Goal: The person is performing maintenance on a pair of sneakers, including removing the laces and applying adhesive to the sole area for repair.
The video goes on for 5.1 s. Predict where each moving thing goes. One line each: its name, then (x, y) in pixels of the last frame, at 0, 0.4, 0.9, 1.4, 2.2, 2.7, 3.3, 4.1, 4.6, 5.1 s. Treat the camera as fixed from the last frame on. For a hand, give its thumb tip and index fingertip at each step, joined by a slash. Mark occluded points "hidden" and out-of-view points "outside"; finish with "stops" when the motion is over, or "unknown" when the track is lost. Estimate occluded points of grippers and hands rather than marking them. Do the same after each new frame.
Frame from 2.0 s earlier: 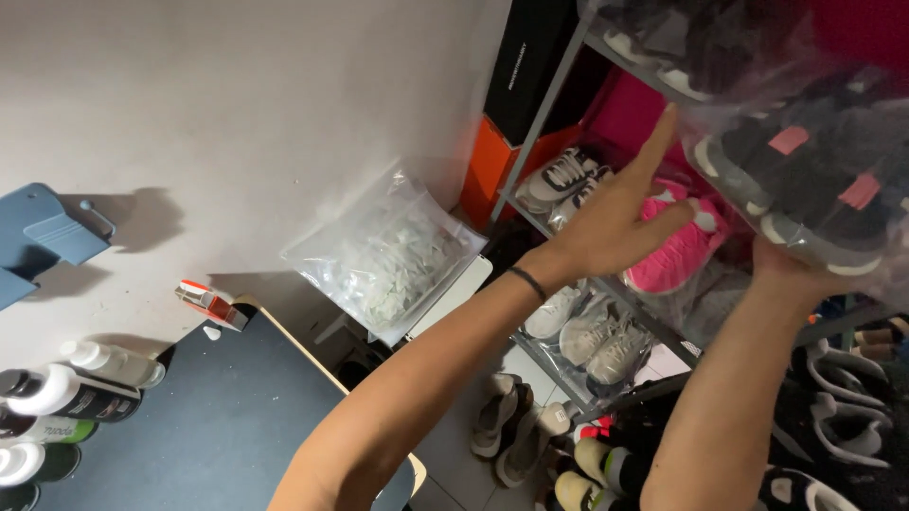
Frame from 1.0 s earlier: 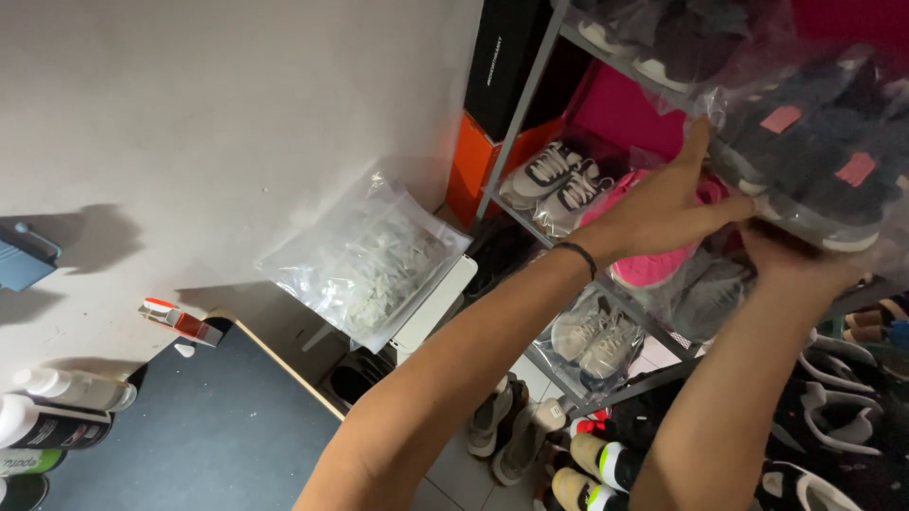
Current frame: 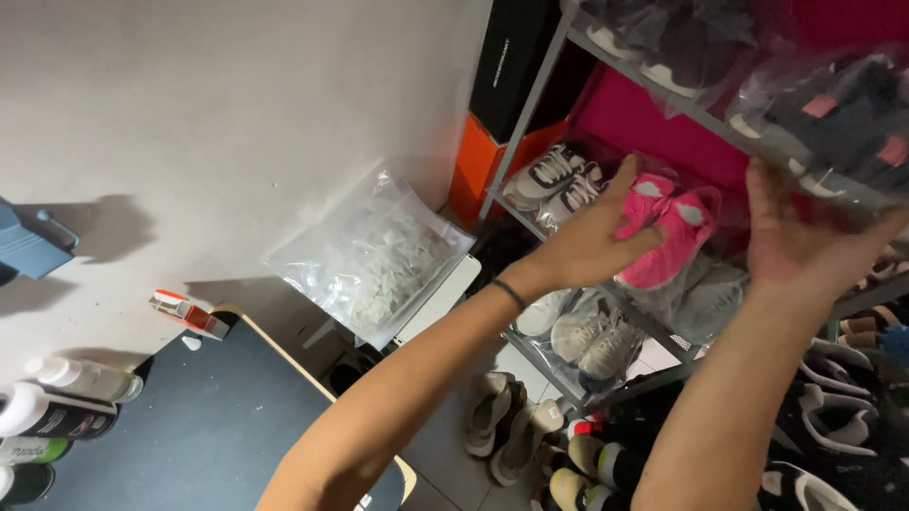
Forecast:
dark sneakers with pink tags in a clear plastic bag: (838, 131) (850, 129) (849, 121) (828, 108) (824, 121) (819, 127) (746, 131) hidden hidden hidden
left hand: (668, 231)/(631, 158) (611, 259)/(590, 193) (610, 271)/(604, 203) (563, 305)/(568, 252) (464, 378)/(465, 331) (442, 398)/(447, 351) (356, 389)/(350, 391) (318, 417)/(305, 406) (409, 476)/(401, 454) (434, 458)/(420, 436)
right hand: (902, 210)/(845, 183) outside/(844, 194) (849, 175)/(875, 146) (754, 181)/(775, 127) (720, 197)/(764, 125) (733, 200)/(777, 130) (557, 262)/(558, 270) (397, 420)/(387, 418) (438, 427)/(434, 416) (454, 410)/(447, 386)

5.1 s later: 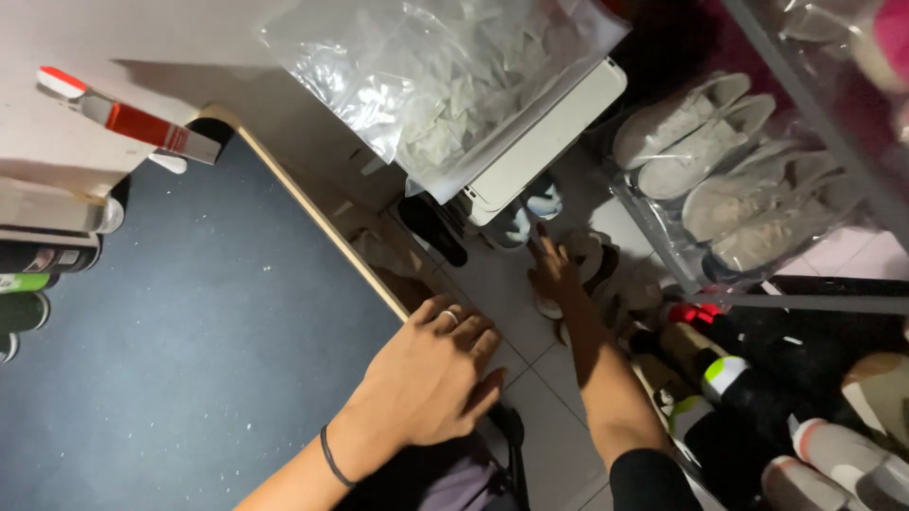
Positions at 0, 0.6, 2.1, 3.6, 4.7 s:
beige sneaker: hidden hidden (577, 293) outside (118, 494)
beige sneaker: hidden hidden (631, 300) outside outside
left hand: (499, 388)/(484, 347) (511, 371)/(498, 337) (488, 396)/(468, 373) outside outside
right hand: (531, 275)/(527, 247) (518, 260)/(529, 228) (597, 358)/(620, 339) outside outside/(160, 494)

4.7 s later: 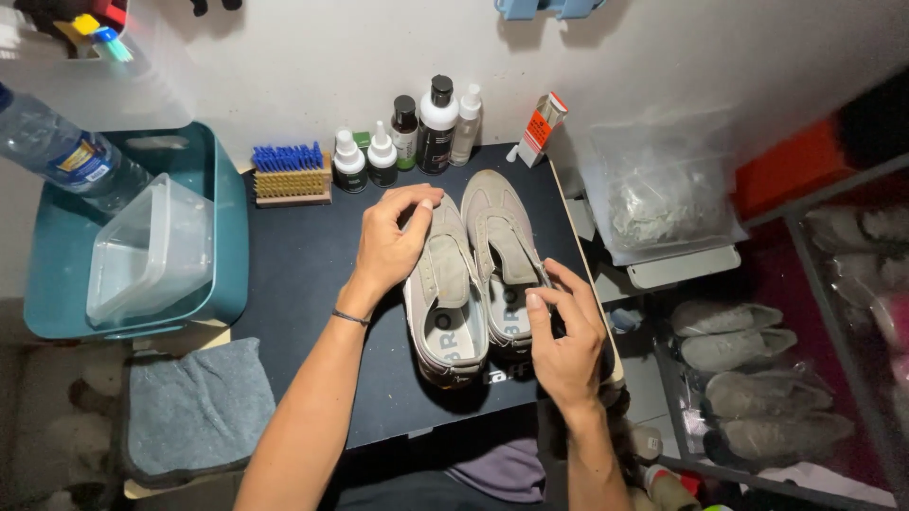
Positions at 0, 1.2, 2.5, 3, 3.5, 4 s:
beige sneaker: (504, 267) (511, 257) (508, 249) stops
left hand: (428, 201)/(441, 202) (418, 190)/(435, 190) (415, 200)/(429, 193) (465, 320)/(461, 253) (450, 244)/(447, 235) (460, 251)/(454, 244)
right hand: (533, 297)/(530, 290) (500, 336)/(564, 281) (533, 302)/(515, 295) (539, 249)/(516, 228) (510, 269)/(506, 229) (514, 262)/(513, 251)

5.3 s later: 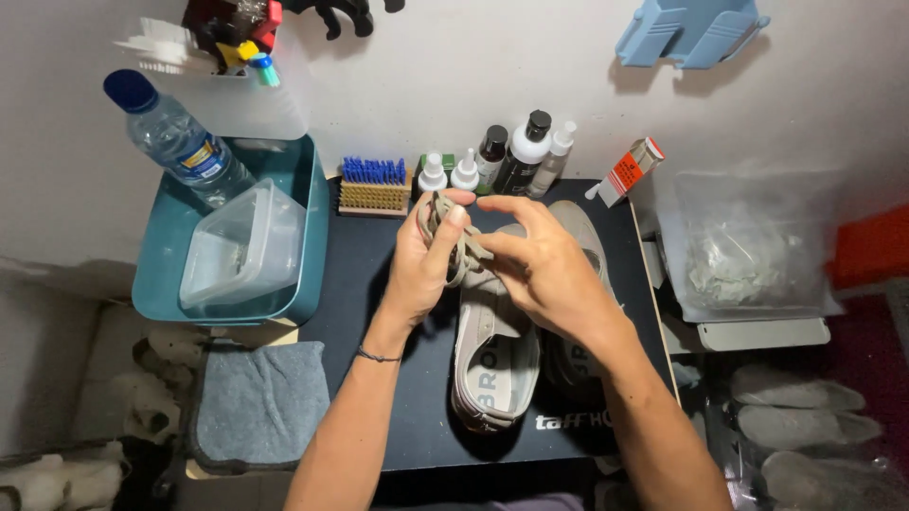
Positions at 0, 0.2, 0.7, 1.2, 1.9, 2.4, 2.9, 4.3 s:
beige sneaker: (582, 277) (582, 277) (582, 277) (592, 290) (601, 296) (705, 316) (818, 433) (742, 360)
bunch of beige shoelaces: (452, 238) (449, 233) (448, 248) (421, 236) (442, 245) stops
left hand: (456, 209)/(467, 197) (464, 209)/(462, 197) (445, 263)/(449, 218) (505, 261)/(495, 260) (488, 250)/(469, 262) (524, 254)/(528, 248) (516, 258)/(524, 258) (513, 254)/(518, 260)
right hand: (488, 253)/(474, 244) (534, 245)/(511, 229) (604, 317)/(600, 305) (545, 361)/(602, 334) (561, 362)/(617, 350) (646, 381)/(717, 387) (745, 447)/(808, 481) (715, 368)/(769, 360)

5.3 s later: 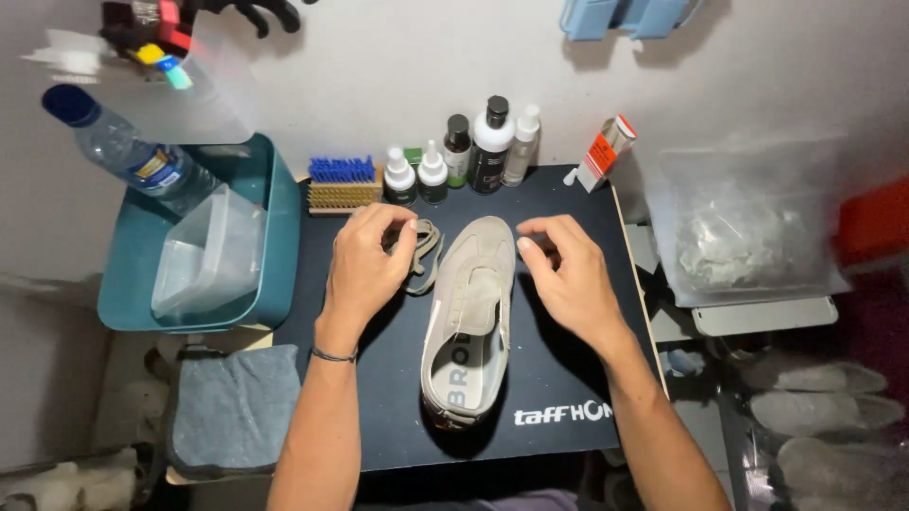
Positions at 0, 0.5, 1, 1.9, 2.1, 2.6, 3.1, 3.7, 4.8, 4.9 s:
bunch of beige shoelaces: (420, 253) (401, 241) (426, 224) (511, 218) (516, 218) (522, 230) (452, 234) (491, 224) (476, 226) (463, 225)
left hand: (412, 225)/(418, 224) (391, 251)/(386, 236) (413, 211)/(416, 199) (426, 228)/(434, 221) (419, 223)/(419, 223) (388, 190)/(387, 190) (459, 242)/(461, 231) (380, 193)/(396, 200) (423, 217)/(418, 223) (438, 226)/(440, 216)
right hand: (526, 244)/(522, 234) (449, 235)/(452, 256) (475, 212)/(453, 203) (592, 177)/(601, 188) (637, 167)/(629, 175) (661, 165)/(630, 188) (470, 230)/(467, 220) (555, 178)/(564, 172) (516, 205)/(532, 190) (486, 227)/(501, 206)

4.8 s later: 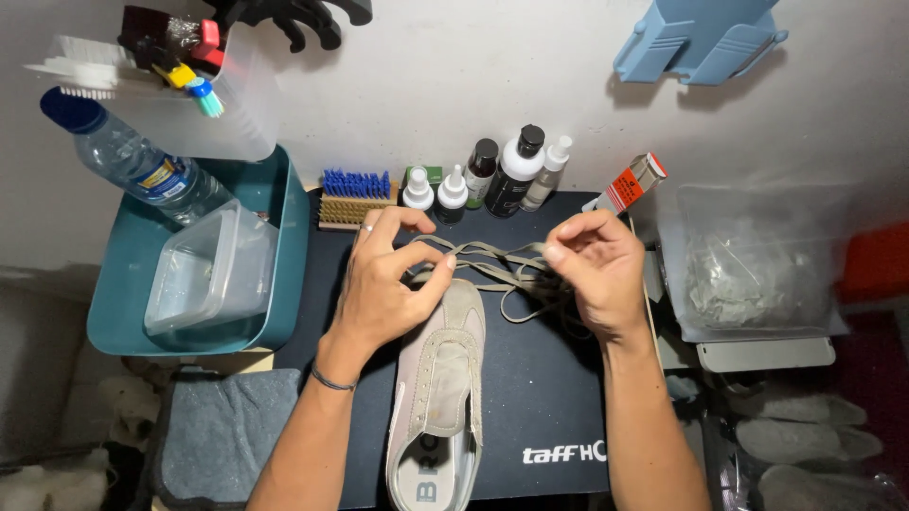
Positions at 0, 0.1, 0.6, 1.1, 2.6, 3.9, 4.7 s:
bunch of beige shoelaces: (504, 270) (492, 269) (487, 268) (489, 266) (476, 280) (416, 276) (475, 273)
left hand: (449, 258)/(444, 263) (466, 271)/(469, 260) (340, 210)/(356, 211) (425, 241)/(436, 240) (461, 271)/(456, 278) (306, 242)/(328, 250) (334, 224)/(348, 237)
right hand: (544, 248)/(562, 234) (513, 270)/(530, 249) (583, 232)/(591, 228) (557, 254)/(555, 241) (512, 269)/(519, 258) (491, 271)/(478, 251) (595, 266)/(602, 271)

